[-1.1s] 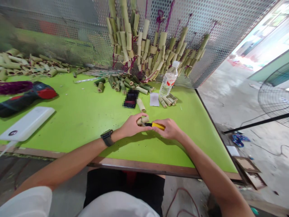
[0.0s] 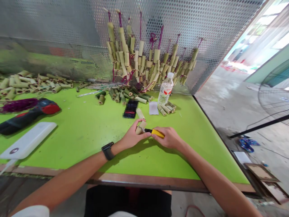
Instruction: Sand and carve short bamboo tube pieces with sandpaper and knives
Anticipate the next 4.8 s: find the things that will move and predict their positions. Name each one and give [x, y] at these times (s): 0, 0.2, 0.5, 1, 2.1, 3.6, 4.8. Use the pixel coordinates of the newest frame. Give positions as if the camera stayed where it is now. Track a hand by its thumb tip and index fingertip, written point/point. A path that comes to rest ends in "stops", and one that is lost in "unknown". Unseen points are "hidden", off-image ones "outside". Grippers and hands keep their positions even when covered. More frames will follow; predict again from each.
left hand: [153, 133]/[146, 122] [153, 134]/[146, 122] [152, 134]/[146, 122] [152, 134]/[146, 121] [154, 136]/[146, 123] [151, 132]/[144, 119] [140, 115]/[143, 123]
right hand: [152, 135]/[153, 136] [152, 135]/[152, 135] [151, 135]/[153, 135] [152, 135]/[153, 135] [151, 136]/[152, 137] [153, 130]/[153, 130] [152, 133]/[151, 133]

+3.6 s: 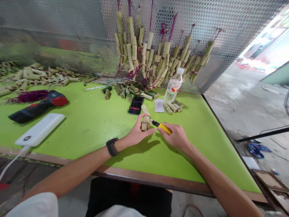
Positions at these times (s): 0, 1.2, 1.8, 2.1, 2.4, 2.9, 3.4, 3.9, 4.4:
short pale bamboo tube: [145, 123] [145, 124] [146, 124] [146, 124] [146, 122] [147, 123] [151, 124] [153, 117] [150, 117]
yellow utility knife: [162, 127] [161, 130] [160, 131] [160, 131] [160, 131] [163, 127] [166, 124] [168, 122] [168, 124]
left hand: [157, 130]/[150, 116] [145, 112]/[148, 120] [147, 114]/[148, 120] [149, 117]/[147, 119] [150, 120]/[148, 118] [150, 120]/[148, 120] [155, 126]/[148, 122] [161, 119]/[159, 116] [159, 120]/[156, 116]
right hand: [158, 128]/[158, 128] [157, 131]/[156, 131] [155, 132]/[155, 132] [155, 133]/[155, 132] [156, 132]/[156, 131] [159, 128]/[158, 128] [161, 124]/[160, 125] [163, 122]/[162, 123] [163, 123]/[162, 123]

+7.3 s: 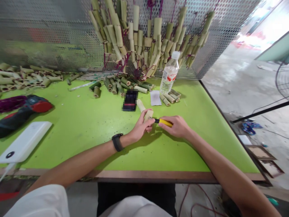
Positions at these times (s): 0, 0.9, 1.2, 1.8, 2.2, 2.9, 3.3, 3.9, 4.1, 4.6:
short pale bamboo tube: [148, 116] [147, 118] [148, 119] [150, 121] [149, 120] [148, 121] [148, 122] [142, 109] [138, 125] [171, 71]
yellow utility knife: [163, 122] [163, 120] [164, 123] [165, 124] [166, 123] [164, 123] [164, 126] [171, 113] [168, 114] [176, 128]
left hand: [157, 119]/[153, 111] [160, 119]/[152, 115] [162, 123]/[155, 114] [165, 126]/[155, 123] [164, 126]/[155, 121] [161, 123]/[154, 122] [162, 126]/[154, 117] [156, 113]/[147, 109] [152, 128]/[147, 126] [186, 74]/[188, 74]
right hand: [157, 123]/[160, 127] [158, 121]/[158, 119] [159, 125]/[162, 128] [158, 126]/[166, 130] [160, 126]/[162, 125] [159, 125]/[160, 124] [158, 127]/[162, 128] [165, 114]/[166, 114] [164, 114]/[165, 114] unknown

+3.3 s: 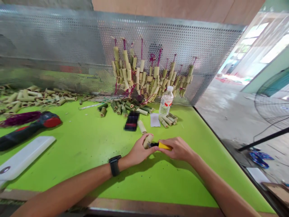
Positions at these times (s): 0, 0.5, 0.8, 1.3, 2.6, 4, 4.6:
short pale bamboo tube: [148, 142] [143, 129] [139, 144] [165, 101] [146, 111] [151, 135] [151, 136]
yellow utility knife: [162, 146] [168, 133] [166, 135] [173, 147] [173, 147] [163, 138] [163, 139]
left hand: [160, 146]/[153, 137] [155, 133]/[147, 129] [151, 146]/[146, 145] [175, 103]/[177, 104] [155, 116]/[150, 115] [164, 142]/[153, 130] [163, 139]/[155, 131]
right hand: [157, 147]/[161, 150] [164, 135]/[164, 136] [163, 135]/[164, 136] unknown

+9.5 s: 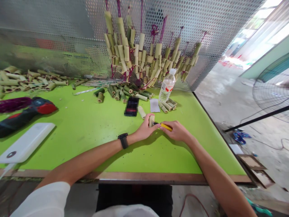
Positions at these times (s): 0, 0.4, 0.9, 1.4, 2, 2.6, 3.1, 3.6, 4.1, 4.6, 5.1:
yellow utility knife: [164, 126] [163, 126] [161, 123] [163, 125] [162, 122] [162, 126] [164, 120] [163, 125] stops
right hand: [160, 127]/[165, 132] [159, 127]/[162, 131] [159, 125]/[159, 126] [158, 126]/[160, 130] [159, 124]/[160, 127] [158, 127]/[160, 131] [161, 122]/[160, 123] [160, 127]/[162, 130] [159, 126]/[160, 129] [157, 126]/[159, 131] [157, 127]/[162, 132]

